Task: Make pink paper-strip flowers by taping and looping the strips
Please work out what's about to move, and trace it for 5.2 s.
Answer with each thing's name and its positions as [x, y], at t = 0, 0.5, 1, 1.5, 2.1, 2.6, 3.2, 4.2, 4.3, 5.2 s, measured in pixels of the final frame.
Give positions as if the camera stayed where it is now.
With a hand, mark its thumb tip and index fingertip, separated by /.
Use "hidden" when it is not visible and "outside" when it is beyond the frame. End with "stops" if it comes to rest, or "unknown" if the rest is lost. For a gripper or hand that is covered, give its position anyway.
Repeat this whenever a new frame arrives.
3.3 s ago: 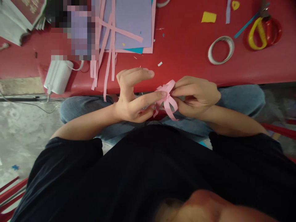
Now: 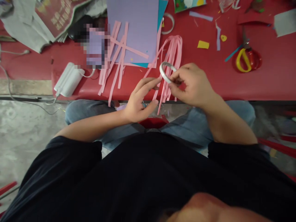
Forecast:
white tape roll: [169, 73] [169, 76] [172, 76] [172, 85] [172, 84] [173, 83] [174, 80] [197, 69] stops
small piece of double-sided tape: hidden hidden hidden hidden [158, 89] [156, 89] [156, 88] [159, 87] [160, 89] [163, 99]
left hand: [158, 103]/[162, 80] [159, 103]/[162, 82] [157, 104]/[161, 89] [156, 103]/[157, 80] [157, 95]/[156, 95] [158, 89]/[155, 93] [156, 86]/[154, 89] [153, 88]/[155, 86] [155, 91]/[157, 88] [159, 101]/[164, 97]
right hand: [168, 85]/[170, 84] [164, 93]/[161, 88] [167, 89]/[162, 85] [165, 90]/[163, 91] [162, 95]/[157, 91] [166, 97]/[157, 87] [161, 100]/[152, 93] [174, 82]/[173, 85] [172, 89]/[170, 91] [166, 100]/[168, 104]

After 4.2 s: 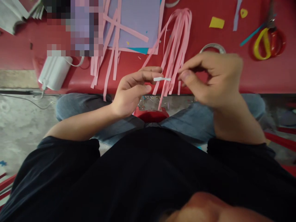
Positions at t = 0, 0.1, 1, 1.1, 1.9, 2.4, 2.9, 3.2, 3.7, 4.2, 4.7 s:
small piece of double-sided tape: [161, 79] [163, 82] [165, 93] [164, 94] [160, 85] [162, 86] [160, 81] [163, 85] [163, 89] stops
left hand: [155, 82]/[157, 78] [157, 84]/[159, 80] [162, 96]/[167, 91] [160, 95]/[165, 92] [152, 92]/[160, 81] [152, 85]/[156, 70] [159, 91]/[159, 91] [159, 91]/[160, 92] [156, 93]/[159, 97] stops
right hand: [180, 73]/[178, 76] [178, 82]/[174, 84] [170, 95]/[171, 99] [167, 95]/[169, 100] [158, 89]/[167, 93] [161, 89]/[172, 92] [161, 89]/[162, 92] [159, 94]/[162, 96] [157, 100]/[159, 101] stops

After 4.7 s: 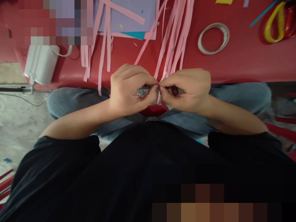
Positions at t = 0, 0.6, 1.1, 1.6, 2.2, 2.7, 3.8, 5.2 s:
small piece of double-sided tape: [162, 80] [161, 81] [161, 86] [159, 85] [155, 82] [152, 86] [165, 90] [160, 77]
left hand: [156, 85]/[157, 87] [153, 86]/[154, 88] [156, 82]/[149, 86] [154, 85]/[152, 90] [149, 81]/[143, 87] [146, 87]/[140, 90] [160, 95]/[165, 92] [149, 89]/[158, 74]
right hand: [157, 91]/[158, 93] [158, 90]/[158, 94] [164, 87]/[162, 91] [161, 89]/[161, 94] [166, 88]/[164, 92] [171, 80]/[171, 83] [170, 96]/[166, 97] [172, 76]/[167, 72]

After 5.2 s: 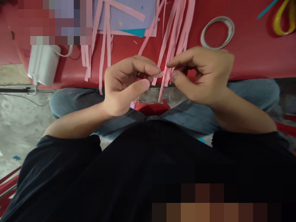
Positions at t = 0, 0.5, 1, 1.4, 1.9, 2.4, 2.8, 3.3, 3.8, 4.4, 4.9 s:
small piece of double-sided tape: [160, 75] [166, 75] [166, 70] [171, 76] [179, 79] [174, 86] [165, 91] [164, 87] [161, 87] [160, 70] [169, 67]
left hand: [148, 87]/[158, 72] [150, 82]/[160, 74] [148, 85]/[161, 67] [147, 111]/[162, 75] [155, 116]/[169, 79] [160, 97]/[167, 67] [162, 93]/[164, 87] [166, 93]/[162, 88] [162, 90]/[160, 88] [149, 71]/[158, 70] [153, 83]/[169, 72]
right hand: [173, 73]/[167, 70] [165, 78]/[167, 78] [172, 76]/[171, 78] [167, 82]/[170, 82] [173, 85]/[179, 86] [171, 91]/[178, 93] [162, 98]/[168, 96] [166, 88]/[169, 91] [159, 91]/[168, 92] [162, 84]/[164, 82] [164, 81]/[162, 72]

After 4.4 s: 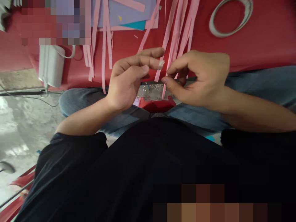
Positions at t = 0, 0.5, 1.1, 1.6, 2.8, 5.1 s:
bundle of joined pink paper strips: [180, 28] [180, 28] [180, 28] [180, 28] [173, 45] [162, 84]
small piece of double-sided tape: [161, 64] [171, 60] [170, 67] [162, 84] [132, 32] hidden
left hand: [149, 66]/[158, 64] [153, 79]/[171, 65] [157, 83]/[166, 71] [158, 88]/[161, 86] [138, 94]/[127, 39] [140, 123]/[150, 76]
right hand: [164, 79]/[167, 77] [166, 76]/[164, 66] [173, 65]/[170, 66] [164, 84]/[167, 81] [173, 79]/[174, 73] [161, 93]/[153, 84]

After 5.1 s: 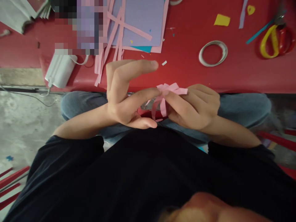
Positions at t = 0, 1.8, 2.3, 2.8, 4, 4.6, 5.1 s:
bundle of joined pink paper strips: [166, 97] [175, 103] [176, 100] [184, 98] [134, 67] [123, 85] [126, 90]
left hand: [144, 127]/[156, 90] [151, 97]/[153, 91] [163, 126]/[166, 83] [166, 107]/[163, 98] [146, 102]/[148, 96] [153, 109]/[154, 103] [160, 106]/[157, 101]

